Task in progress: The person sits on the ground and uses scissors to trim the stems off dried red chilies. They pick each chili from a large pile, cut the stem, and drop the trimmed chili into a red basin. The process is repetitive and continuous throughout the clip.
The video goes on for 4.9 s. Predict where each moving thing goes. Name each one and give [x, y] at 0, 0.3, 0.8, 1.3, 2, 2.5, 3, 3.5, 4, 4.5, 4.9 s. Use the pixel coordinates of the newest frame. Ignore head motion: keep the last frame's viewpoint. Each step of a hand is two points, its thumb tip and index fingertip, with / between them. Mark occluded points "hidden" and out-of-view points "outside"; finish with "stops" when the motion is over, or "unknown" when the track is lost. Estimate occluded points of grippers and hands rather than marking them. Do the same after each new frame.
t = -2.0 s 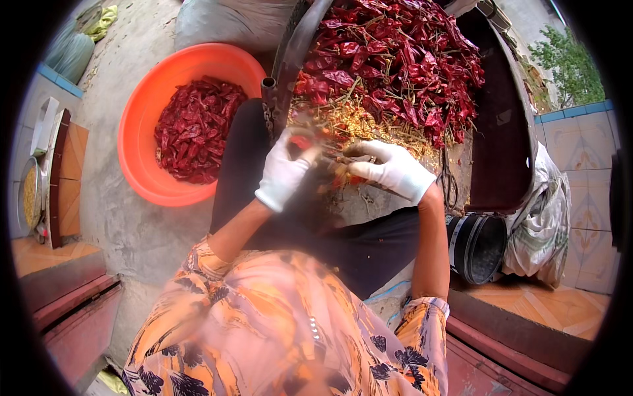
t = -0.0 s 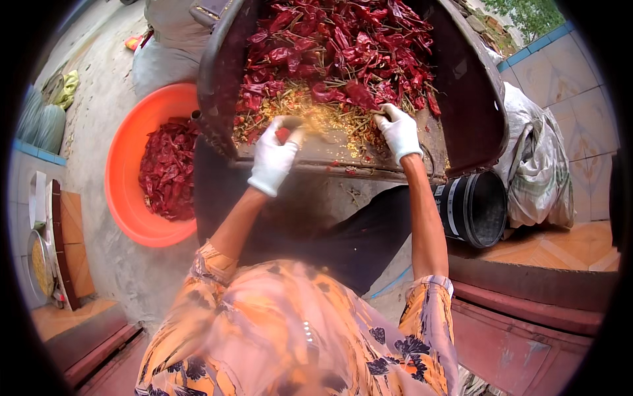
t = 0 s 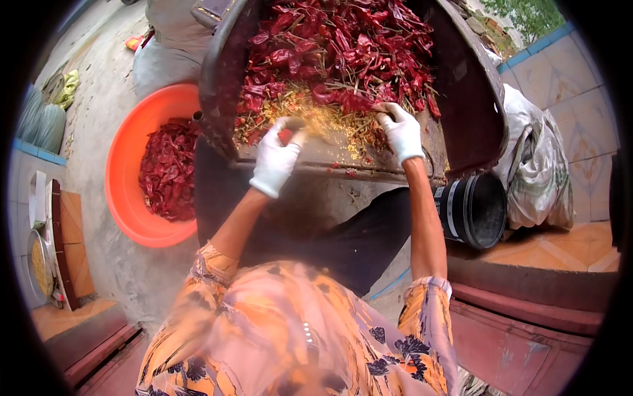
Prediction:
handful of dried red chilies: [286, 135] [281, 136] hidden hidden [288, 130] [314, 143] [272, 126] [313, 149] [334, 160] [327, 168] [333, 188]
left hand: [303, 131]/[302, 125] [300, 130]/[300, 124] [343, 114]/[347, 104] [343, 109]/[341, 98] [309, 123]/[309, 108] [322, 140]/[326, 130] [291, 119]/[288, 105] [319, 157]/[319, 139] [329, 170]/[328, 148] [332, 176]/[333, 160] [333, 197]/[334, 187]
right hand: [380, 114]/[382, 105] [375, 130]/[370, 126] [374, 107]/[376, 100] [363, 113]/[374, 111] [356, 109]/[354, 105] [364, 126]/[365, 111] [376, 114]/[373, 115] [330, 157]/[333, 152] [348, 155]/[334, 157] [340, 172]/[340, 175] [341, 177]/[337, 192]

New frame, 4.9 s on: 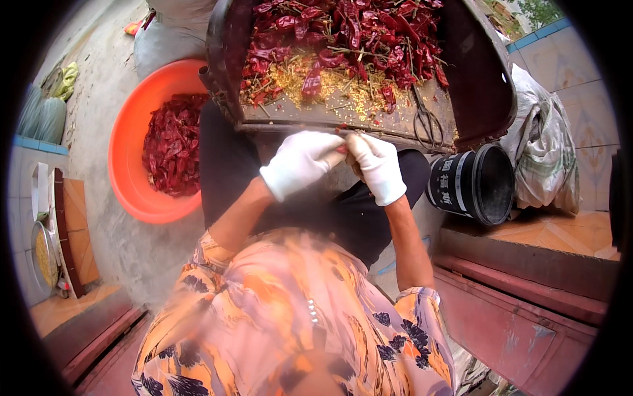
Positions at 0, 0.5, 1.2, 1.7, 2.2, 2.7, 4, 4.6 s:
metal scissors: [423, 117] [423, 117] [430, 131] [362, 178] [349, 187] [350, 199] [438, 88] [390, 132]
handful of dried red chilies: [342, 148] [331, 137] [338, 126] [336, 150] [331, 167] [330, 180] [346, 110] [364, 125]
left hand: [342, 158]/[343, 148] [335, 143]/[341, 135] [336, 127]/[341, 130] [335, 153]/[339, 153] [329, 173]/[334, 170] [331, 180]/[334, 177] [361, 113]/[364, 118] [370, 135]/[374, 121]
right hand: [351, 137]/[347, 154] [366, 159]/[359, 158] [432, 145]/[431, 133] [350, 194]/[358, 170] [344, 203]/[354, 183] [338, 215]/[346, 200] [427, 96]/[439, 97] [382, 119]/[365, 122]

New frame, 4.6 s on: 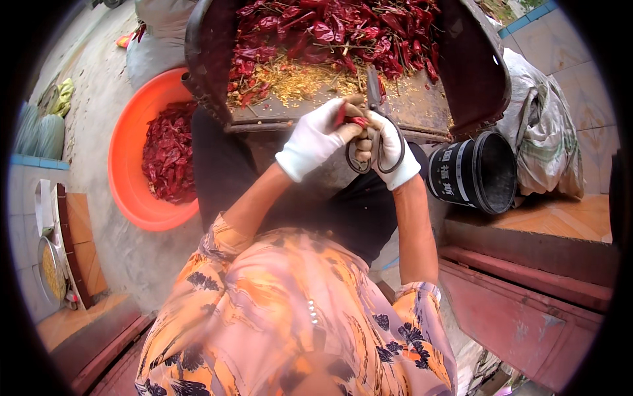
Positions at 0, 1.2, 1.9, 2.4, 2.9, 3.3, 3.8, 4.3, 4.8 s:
metal scissors: [375, 124] [340, 207] [411, 140] [421, 146] [415, 144] [406, 145] [370, 149] [352, 176] [344, 184]
handful of dried red chilies: [352, 120] [320, 189] [385, 92] [369, 71] [373, 79] [376, 86] [339, 120] [326, 146] [317, 159]
left hand: [359, 129]/[362, 115] [325, 180]/[329, 183] [379, 93]/[377, 88] [375, 84]/[357, 73] [380, 89]/[361, 74] [380, 90]/[379, 83] [351, 125]/[354, 127] [334, 153]/[340, 156] [319, 158]/[320, 161]
right hand: [371, 112]/[354, 116] [331, 217]/[339, 207] [398, 145]/[401, 145] [407, 145]/[407, 140] [400, 150]/[401, 143] [389, 161]/[393, 142] [367, 173]/[376, 148] [350, 192]/[357, 172] [334, 199]/[335, 187]

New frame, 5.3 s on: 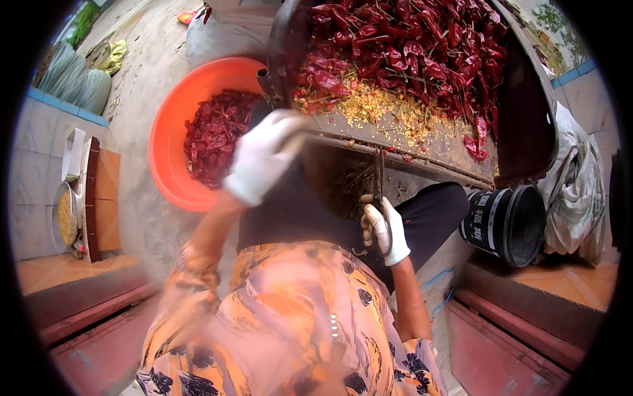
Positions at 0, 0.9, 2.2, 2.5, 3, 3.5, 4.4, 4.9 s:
metal scissors: [380, 193] [419, 147] [434, 134] stops
handful of dried red chilies: hidden [333, 64] [381, 135] [386, 157] [371, 149] [361, 133] [376, 174] [377, 179]
left hand: [297, 136]/[305, 115] [338, 69]/[338, 64] [390, 146]/[393, 126] [383, 164]/[385, 154] [372, 156]/[375, 155] [363, 141]/[354, 124] [382, 170]/[379, 169] [381, 170]/[383, 167]
right hand: [367, 208]/[364, 201] [412, 162]/[429, 143] [392, 137]/[385, 146] [403, 160]/[397, 188] [365, 201]/[364, 212] [379, 156]/[377, 154] [391, 163]/[380, 184] [402, 165]/[388, 183]

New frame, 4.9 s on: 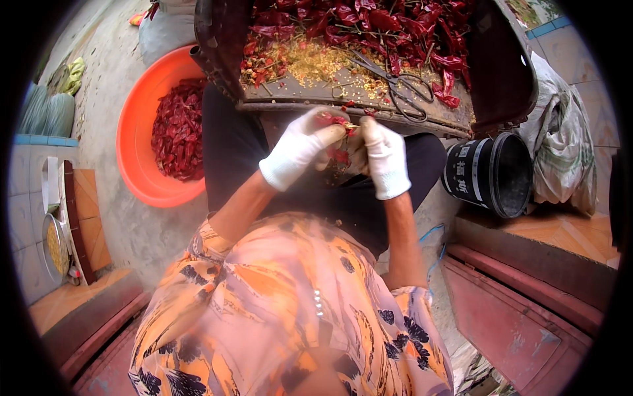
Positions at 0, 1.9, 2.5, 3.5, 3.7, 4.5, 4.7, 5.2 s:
metal scissors: [395, 82] [334, 163] [330, 174] [330, 191] [329, 191] [334, 156] [338, 166] [337, 169]
handful of dried red chilies: [339, 139] [323, 150] [315, 162] [306, 176] [305, 178] [258, 128] [274, 129] [288, 132]
left hand: [341, 128]/[344, 125] [317, 136]/[323, 139] [319, 155]/[321, 158] [321, 189]/[325, 186] [323, 186]/[329, 183] [267, 130]/[274, 129] [284, 132]/[291, 132] [288, 140]/[301, 132]
right hand: [364, 120]/[353, 141] [327, 180]/[337, 155] [325, 191]/[338, 168] [334, 211]/[338, 183] [332, 211]/[337, 184] [342, 180]/[340, 150] [348, 192]/[347, 163] [346, 191]/[346, 160]

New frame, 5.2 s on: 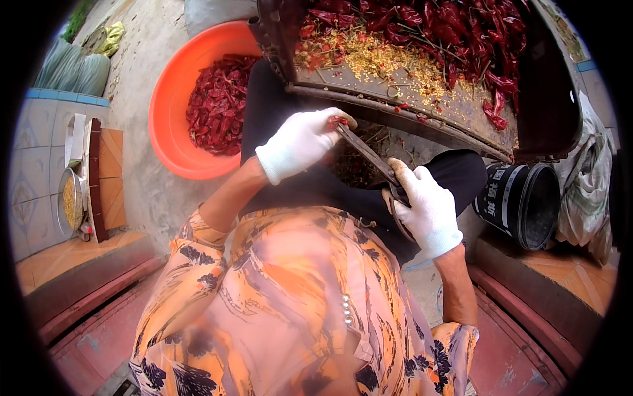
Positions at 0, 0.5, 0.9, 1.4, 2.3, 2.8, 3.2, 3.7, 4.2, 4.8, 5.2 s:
metal scissors: [384, 170] [374, 177] [387, 173] [375, 180] [432, 78] stops
handful of dried red chilies: [338, 123] [345, 140] [352, 139] [353, 157] hidden hidden hidden hidden hidden hidden hidden
slender dried red chili: hidden hidden hidden hidden hidden [408, 204] [465, 191] [450, 155] [421, 124] [417, 129] [425, 110]
wrinkled dried red chili: [494, 117] [494, 117] [494, 117] [494, 117] [494, 117] [494, 117] [494, 117] [494, 117] [494, 117] [474, 114] [447, 111]
left hand: [337, 131]/[351, 126] [356, 133]/[370, 130] [363, 150]/[373, 151] [363, 177]/[356, 185] [238, 104]/[234, 95] [228, 95]/[224, 91] [366, 143]/[384, 131] [445, 160]/[456, 145] [422, 132]/[427, 125] [436, 134]/[446, 118] [447, 120]/[450, 108]
right hand: [387, 194]/[394, 163] [366, 204]/[368, 181] [384, 197]/[394, 170] [373, 200]/[382, 175] [509, 158]/[506, 155] [405, 208]/[412, 211] [461, 199]/[463, 196] [456, 162]/[469, 135] [443, 161]/[434, 145] [479, 128]/[486, 124] [468, 128]/[459, 125]

